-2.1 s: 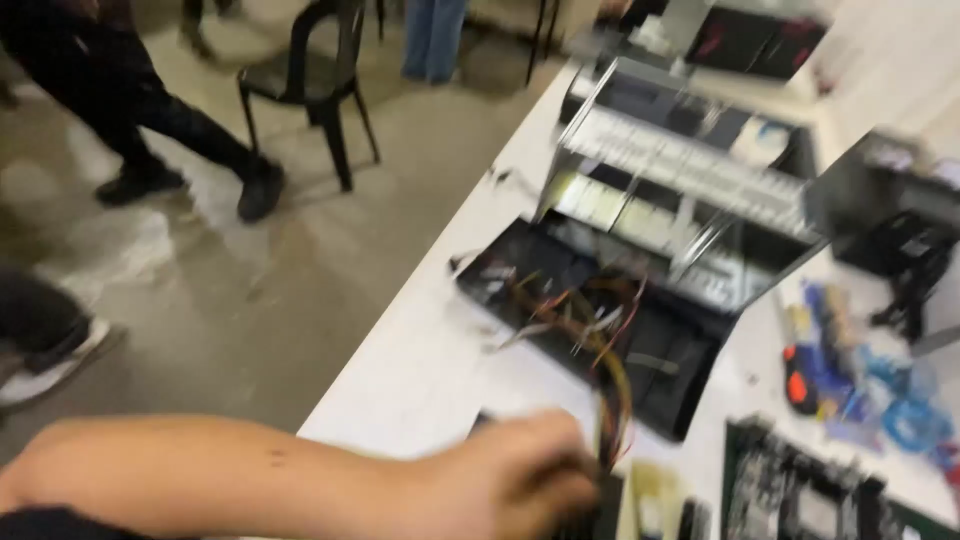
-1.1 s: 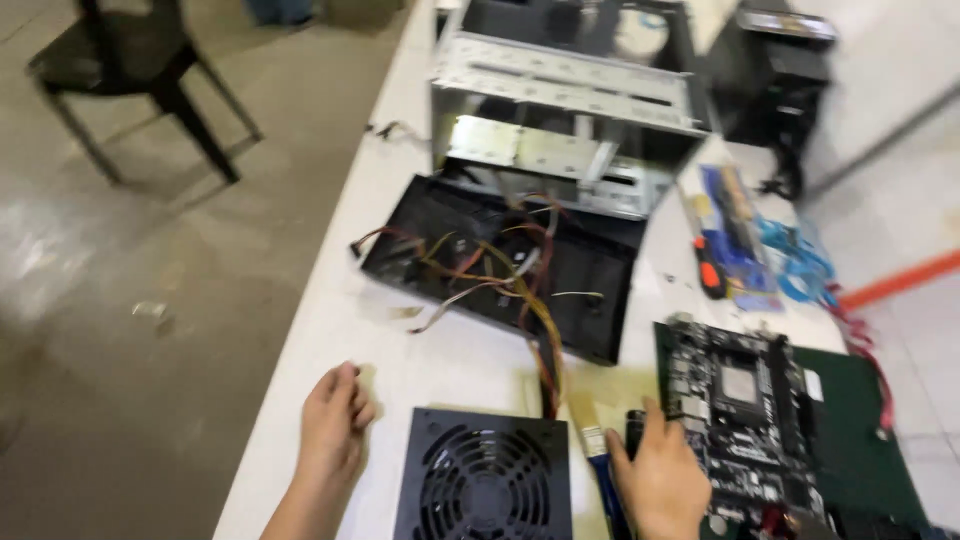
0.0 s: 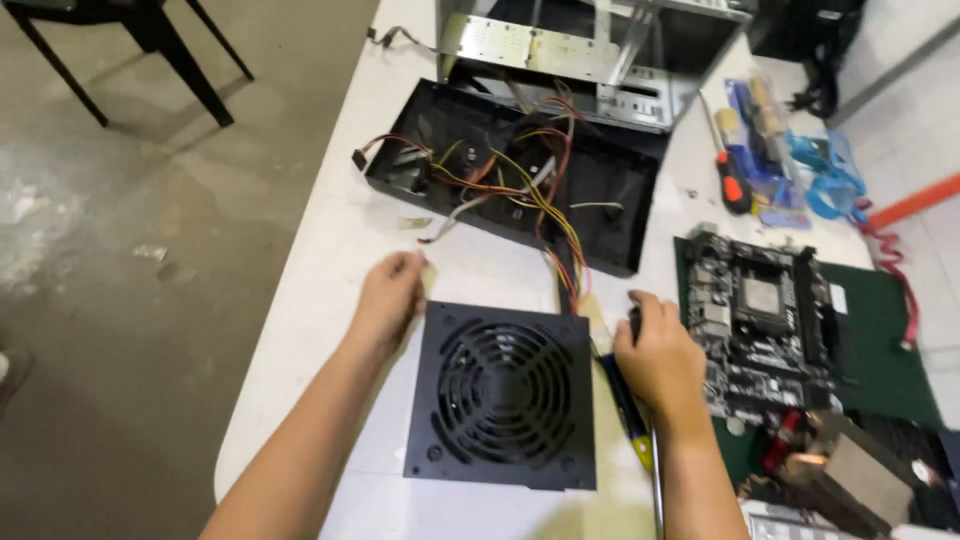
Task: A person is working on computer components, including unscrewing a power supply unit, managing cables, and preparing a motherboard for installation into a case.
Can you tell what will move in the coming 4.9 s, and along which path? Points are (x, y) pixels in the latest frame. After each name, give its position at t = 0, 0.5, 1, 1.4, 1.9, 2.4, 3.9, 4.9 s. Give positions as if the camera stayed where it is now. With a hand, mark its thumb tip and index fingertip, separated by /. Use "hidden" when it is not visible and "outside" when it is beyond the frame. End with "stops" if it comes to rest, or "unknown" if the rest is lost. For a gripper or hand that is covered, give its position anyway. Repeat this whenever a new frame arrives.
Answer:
long black-handled screwdriver: (648, 405) (821, 416) outside outside outside outside outside (947, 389)
left hand: (420, 262)/(427, 272) (630, 328)/(612, 317) (633, 346)/(626, 331) (632, 357)/(627, 343) (635, 303)/(634, 307) (490, 381)/(483, 389) (596, 294)/(610, 266) (589, 297)/(605, 275)
right hand: (623, 332)/(632, 303) (646, 344)/(651, 327) (737, 341)/(735, 318) (794, 352)/(802, 322) outside outside outside outside

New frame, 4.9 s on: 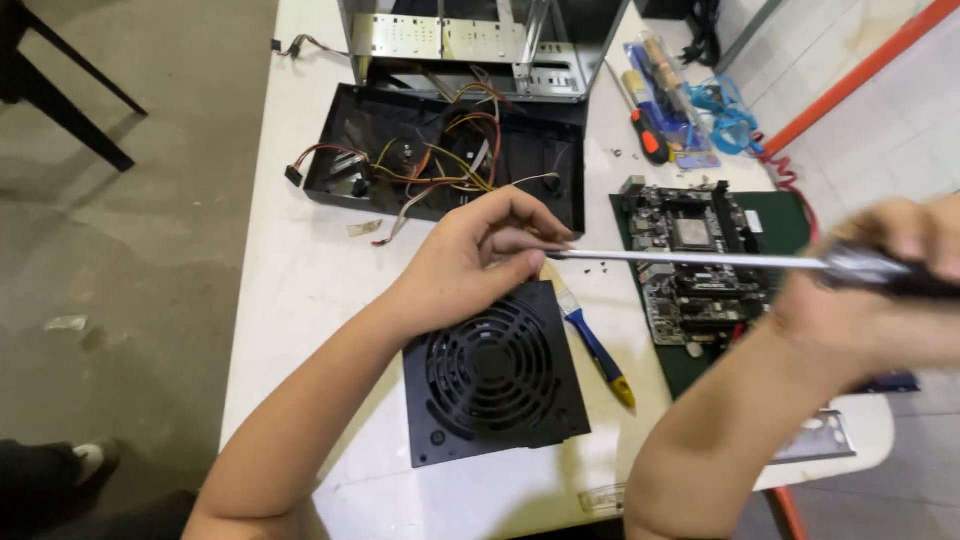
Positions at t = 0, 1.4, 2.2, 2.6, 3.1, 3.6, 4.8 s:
long black-handled screwdriver: (833, 266) (705, 189) (794, 202) (741, 201) (726, 189) (769, 180) (679, 130)
small black screw: (545, 252) hidden (564, 301) (553, 286) (548, 285) (542, 289) (569, 276)
left hand: (541, 260)/(551, 236) (563, 328)/(587, 289) (559, 299)/(580, 284) (545, 288)/(564, 281) (537, 285)/(560, 269) (532, 289)/(565, 256) (531, 288)/(549, 273)
right hand: outside (823, 98)/(773, 46) (924, 141)/(874, 133) (835, 160)/(810, 160) (833, 133)/(789, 120) (907, 160)/(837, 100) (763, 77)/outside

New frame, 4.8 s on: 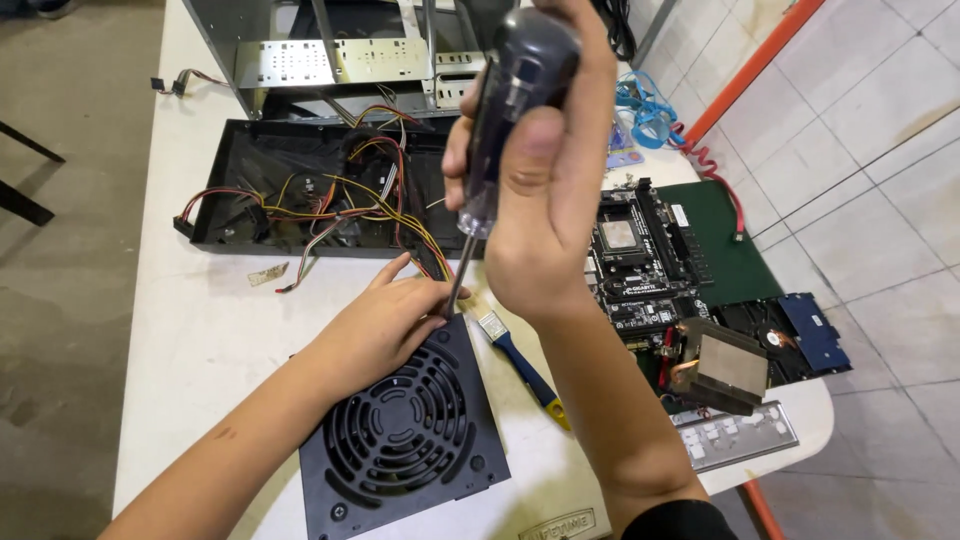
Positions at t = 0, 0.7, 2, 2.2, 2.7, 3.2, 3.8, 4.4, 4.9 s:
long black-handled screwdriver: (492, 172) (444, 200) (434, 175) (449, 224) (475, 206) (464, 215) (436, 236) (465, 194) (397, 184)
small black screw: (449, 318) (454, 324) (443, 333) hidden hidden hidden (430, 342) hidden hidden
left hand: (441, 320)/(458, 302) (440, 321)/(470, 293) (440, 327)/(457, 299) (433, 323)/(457, 285) (438, 324)/(457, 283) (439, 314)/(431, 297) (418, 307)/(443, 291) (427, 320)/(442, 310) (436, 325)/(436, 311)
right hand: (542, 119)/(542, 7) (476, 133)/(443, 32) (449, 76)/(394, 56) (394, 163)/(445, 54) (426, 121)/(413, 81) unknown

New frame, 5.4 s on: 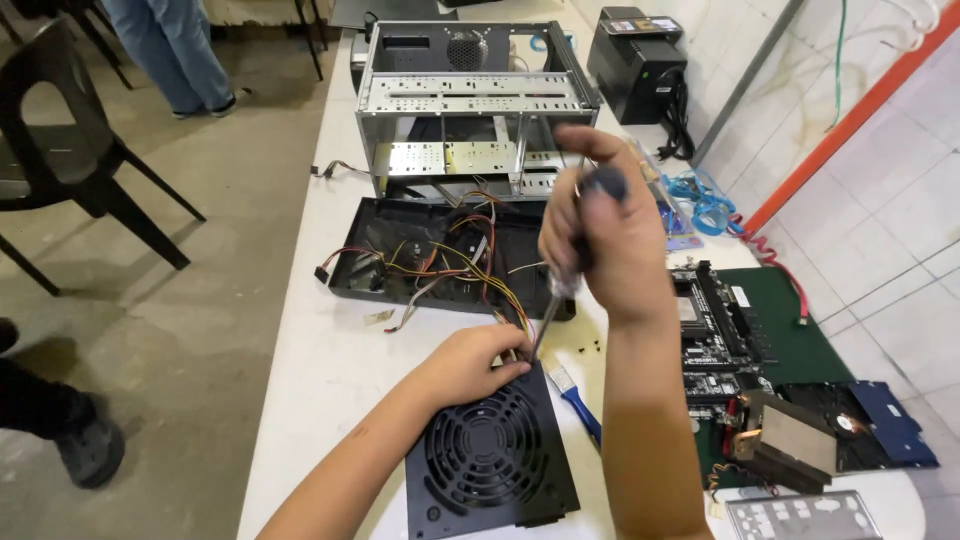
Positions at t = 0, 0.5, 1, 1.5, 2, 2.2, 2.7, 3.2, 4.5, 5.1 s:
long black-handled screwdriver: (571, 262) (574, 261) (577, 246) (576, 243) (594, 264) (575, 231) (563, 262) (563, 268) (564, 258) (556, 273)
small black screw: (533, 361) (529, 361) (530, 358) hidden hidden hidden (542, 365) (550, 378) (535, 377) hidden
left hand: (524, 365)/(526, 357) (523, 372)/(523, 360) (525, 368)/(531, 358) (548, 298)/(576, 281) (556, 274)/(579, 307) (546, 271)/(575, 257) (538, 245)/(557, 268) (543, 273)/(565, 293) (545, 272)/(570, 283) (531, 294)/(568, 306)
right hand: (610, 213)/(585, 125) (577, 195)/(603, 143) (574, 176)/(609, 162) (587, 197)/(602, 142) (601, 219)/(591, 155) (571, 162)/(589, 106) (553, 188)/(554, 221) (582, 236)/(563, 198) (555, 175)/(588, 176) (520, 213)/(545, 208)

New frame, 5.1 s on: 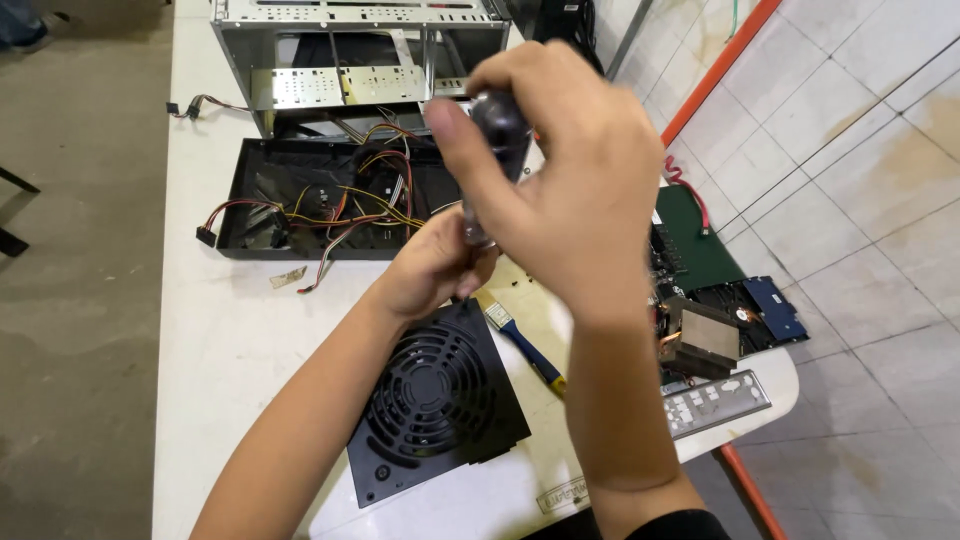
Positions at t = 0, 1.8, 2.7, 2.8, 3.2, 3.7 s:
long black-handled screwdriver: (486, 195) (481, 200) (469, 172) (485, 183) (837, 313) (852, 286)
left hand: (458, 226)/(499, 238) (481, 245)/(480, 255) (469, 249)/(455, 261) (471, 226)/(495, 248) (504, 264)/(507, 265) (501, 288)/(497, 283)
right hand: (439, 105)/(468, 111) (476, 116)/(458, 135) (459, 97)/(449, 95) (483, 86)/(459, 94) outside/(944, 259) outside/(935, 253)

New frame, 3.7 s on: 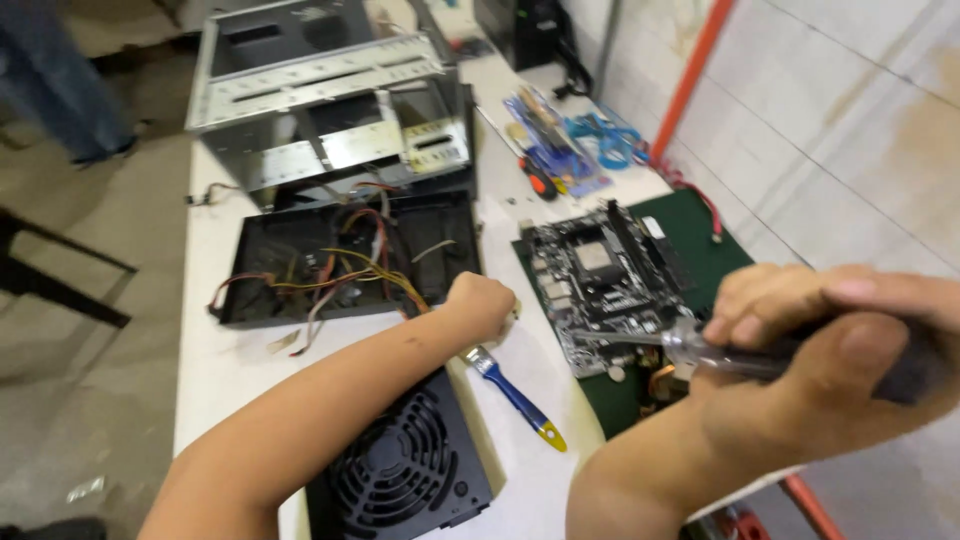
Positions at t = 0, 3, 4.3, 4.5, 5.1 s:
long black-handled screwdriver: (735, 354) (566, 279) (99, 384) (86, 368) (67, 347)
small black screw: hidden (401, 349) (267, 423) (269, 422) (286, 417)
left hand: (500, 323)/(497, 317) (102, 296)/(98, 291) outside outside outside
right hand: (877, 332)/(852, 298) (637, 239)/(627, 235) (19, 298)/(117, 269) (4, 323)/(82, 217) outside/(36, 244)

